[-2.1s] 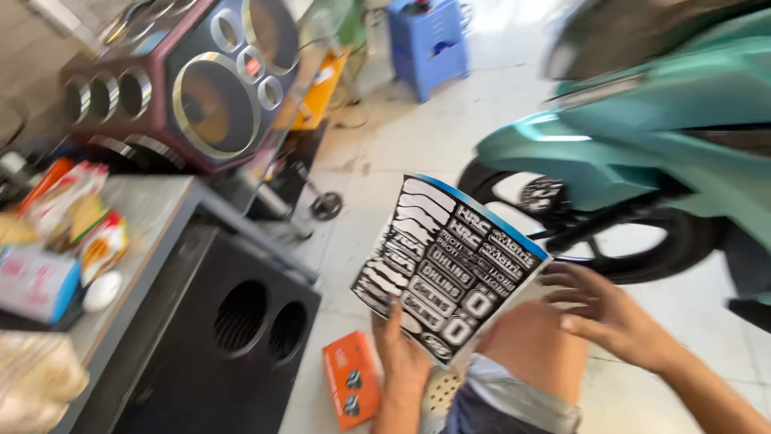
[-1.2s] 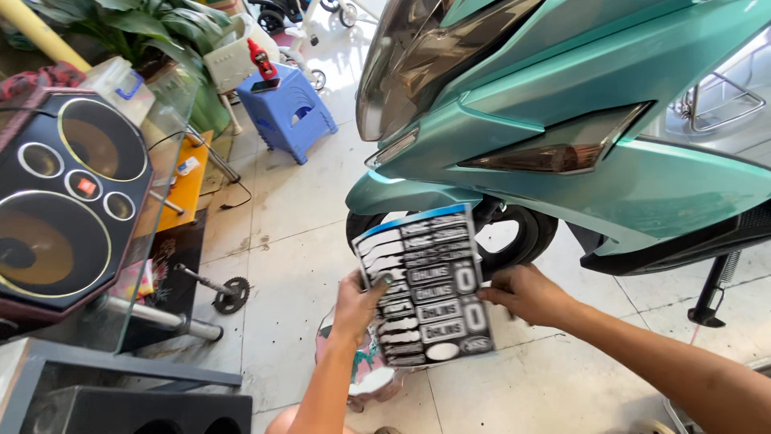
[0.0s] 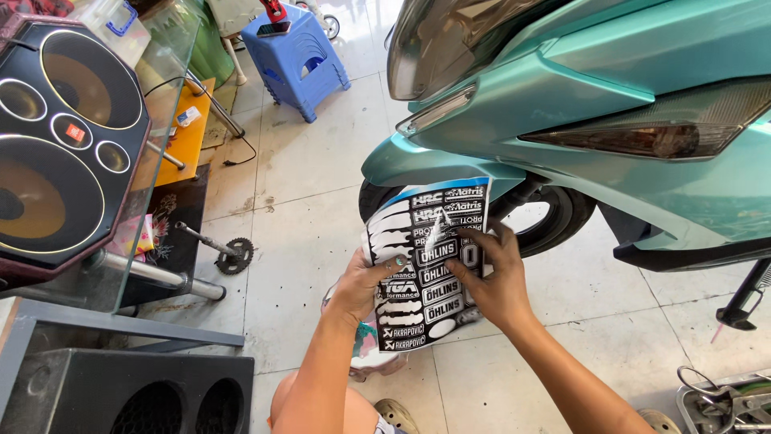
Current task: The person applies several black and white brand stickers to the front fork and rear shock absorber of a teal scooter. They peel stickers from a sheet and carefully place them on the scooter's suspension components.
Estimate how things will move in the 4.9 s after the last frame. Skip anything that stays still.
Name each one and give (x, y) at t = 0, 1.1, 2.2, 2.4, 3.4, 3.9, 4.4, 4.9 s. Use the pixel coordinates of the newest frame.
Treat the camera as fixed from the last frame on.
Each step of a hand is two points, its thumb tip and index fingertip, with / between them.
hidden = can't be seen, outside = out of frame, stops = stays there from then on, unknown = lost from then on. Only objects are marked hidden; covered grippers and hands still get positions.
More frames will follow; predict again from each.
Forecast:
black and white sticker sheet: (425, 263) (429, 235) (442, 278) (441, 281) (441, 297) (440, 303) (442, 312) (441, 314)
small Öhlins sticker: (437, 252) (441, 235) hidden hidden (452, 292) (453, 298) (450, 301) (447, 305)
left hand: (407, 259)/(401, 240) (408, 254)/(404, 239) (431, 268)/(433, 248) (433, 270)/(432, 250) (437, 281)/(437, 266) (438, 282)/(436, 264) (434, 287)/(434, 274) (429, 288)/(428, 272)
right hand: (450, 262)/(464, 232) (420, 303)/(432, 241) (449, 274)/(445, 272) (451, 274)/(445, 273) (448, 283)/(447, 275) (450, 288)/(449, 284) (444, 298)/(451, 293) (441, 294)/(446, 290)

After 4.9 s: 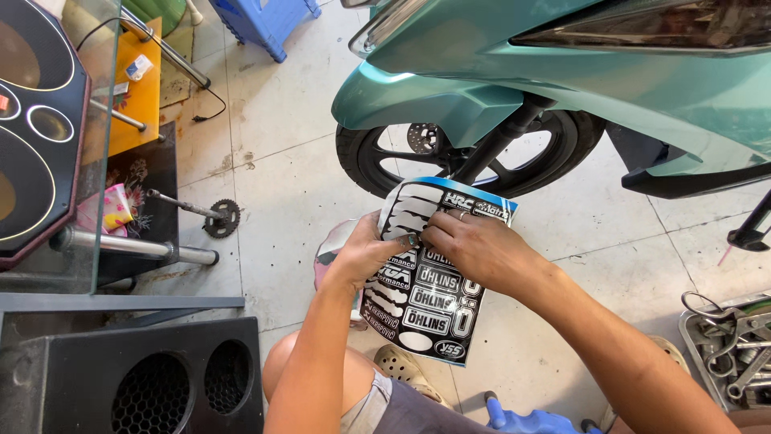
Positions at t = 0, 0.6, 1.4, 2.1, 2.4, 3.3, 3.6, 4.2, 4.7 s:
black and white sticker sheet: (431, 270) (413, 268) (418, 273) (415, 274) (395, 269) (351, 268) stops
small Öhlins sticker: (438, 258) (419, 254) (423, 259) (422, 258) (450, 251) (507, 235) (516, 251) (518, 237) (519, 234)
left hand: (417, 241)/(416, 223) (398, 243)/(394, 228) (405, 245)/(401, 227) (410, 247)/(404, 231) (374, 248)/(362, 230) (549, 122)/(494, 117) (478, 143)/(481, 133) (470, 150)/(477, 145) (490, 136)/(491, 146)
right hand: (431, 247)/(437, 242) (424, 250)/(413, 247) (422, 246)/(421, 251) (418, 250)/(420, 252) (415, 254)/(412, 253) (515, 230)/(520, 226) (528, 243)/(525, 245) (528, 231)/(526, 235) (533, 228)/(530, 229)

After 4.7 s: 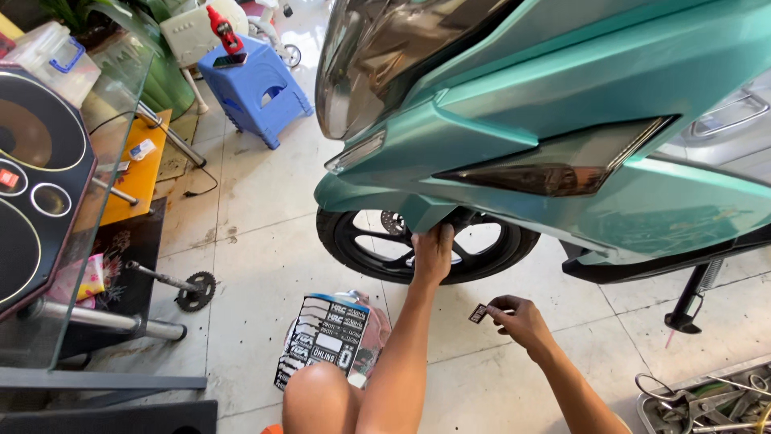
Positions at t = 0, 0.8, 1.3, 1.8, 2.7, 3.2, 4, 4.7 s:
small Öhlins sticker: (478, 313) (475, 310) (464, 305) (460, 305) (456, 308) (459, 308) (436, 252) (431, 261)
left hand: (447, 226)/(450, 233) (476, 225)/(463, 226) (468, 233)/(440, 214) (445, 244)/(435, 227) (435, 250)/(432, 230) (433, 248)/(430, 232) (407, 258)/(408, 243) (426, 250)/(430, 238)
right hand: (489, 308)/(488, 309) (483, 304)/(487, 303) (474, 300)/(476, 298) (468, 301)/(471, 299) (467, 305)/(469, 303) (468, 301)/(471, 301) (448, 245)/(449, 241) (441, 249)/(440, 244)

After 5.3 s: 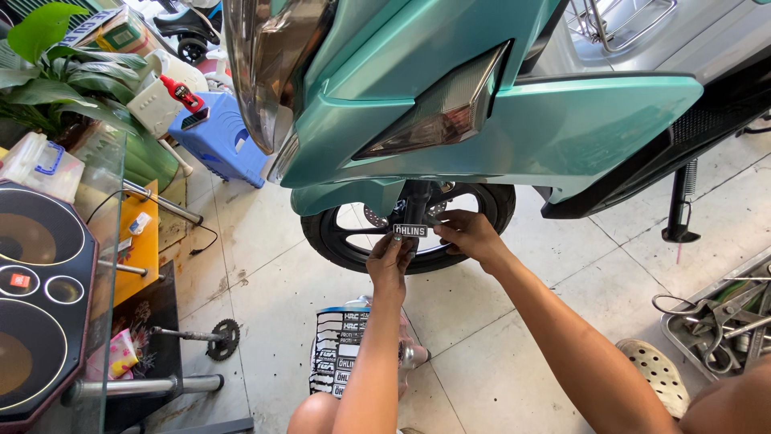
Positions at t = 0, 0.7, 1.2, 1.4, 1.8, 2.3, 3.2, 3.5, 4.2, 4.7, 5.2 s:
left hand: (403, 234)/(397, 232) (404, 224)/(401, 223) (405, 226)/(402, 223) (407, 235)/(406, 232) (419, 241)/(418, 239) (426, 235)/(426, 236) stops
right hand: (435, 229)/(438, 217) (428, 222)/(436, 208) (431, 220)/(439, 206) (433, 218)/(436, 208) (429, 222)/(432, 213) (426, 217)/(428, 215) (431, 217)/(436, 214) (430, 218)/(435, 215) (424, 216)/(433, 216) (427, 216)/(437, 216) (429, 223)/(433, 215)

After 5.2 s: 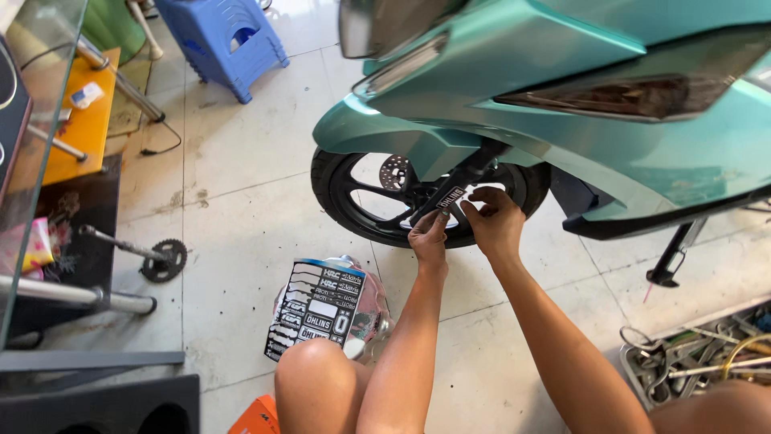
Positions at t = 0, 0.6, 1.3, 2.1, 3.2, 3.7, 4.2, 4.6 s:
right hand: (464, 202)/(472, 196) (462, 196)/(465, 192) (465, 193)/(469, 191) (468, 190)/(472, 189) (470, 189)/(472, 192) (471, 185)/(487, 185) (458, 185)/(498, 170) (472, 181)/(497, 168)

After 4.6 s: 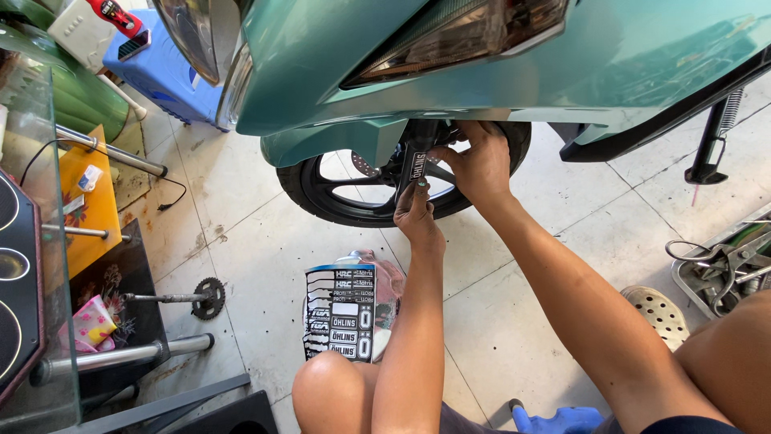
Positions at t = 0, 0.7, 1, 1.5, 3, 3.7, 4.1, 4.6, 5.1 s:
left hand: (424, 181)/(420, 181) (426, 150)/(411, 138) (414, 149)/(409, 136) (423, 150)/(415, 136) (415, 194)/(404, 173) (426, 178)/(405, 152) (407, 175)/(407, 162) (415, 171)/(410, 155) (416, 168)/(411, 153)
right hand: (430, 146)/(453, 122) (451, 150)/(453, 124) (449, 148)/(450, 123) (446, 152)/(448, 127) (444, 163)/(446, 123) (446, 170)/(447, 129) (448, 175)/(448, 123) stops

